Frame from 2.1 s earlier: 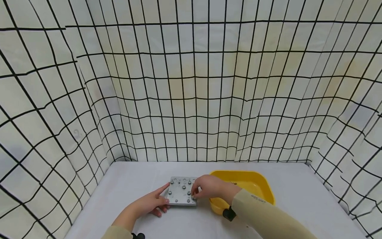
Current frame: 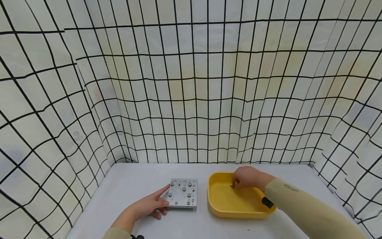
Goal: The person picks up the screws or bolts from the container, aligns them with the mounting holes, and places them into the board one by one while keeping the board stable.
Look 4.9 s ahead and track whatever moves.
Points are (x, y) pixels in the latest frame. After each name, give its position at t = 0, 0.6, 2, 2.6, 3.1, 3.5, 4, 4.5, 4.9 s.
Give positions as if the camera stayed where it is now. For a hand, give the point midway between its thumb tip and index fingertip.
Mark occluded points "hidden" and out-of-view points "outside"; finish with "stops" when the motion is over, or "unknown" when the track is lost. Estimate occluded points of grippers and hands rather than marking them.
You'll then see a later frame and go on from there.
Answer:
small silver screw: (234, 185) (233, 185) (231, 182) (219, 178) (196, 177) (183, 178) (180, 183) stops
right hand: (227, 186) (228, 187) (224, 181) (211, 177) (189, 175) (176, 177) (173, 181) stops

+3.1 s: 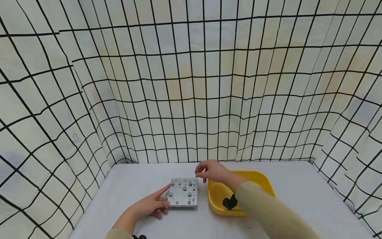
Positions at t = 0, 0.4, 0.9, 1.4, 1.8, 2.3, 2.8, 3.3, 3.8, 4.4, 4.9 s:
small silver screw: (196, 177) (183, 178) (180, 183) stops
right hand: (189, 175) (176, 176) (173, 180) (173, 183) (172, 182) (181, 176) (209, 176) (222, 179) (223, 184) stops

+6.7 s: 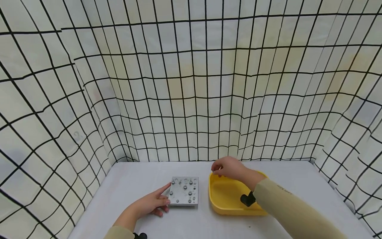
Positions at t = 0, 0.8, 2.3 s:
small silver screw: (213, 173) (188, 175) (185, 179)
right hand: (205, 173) (180, 173) (178, 178)

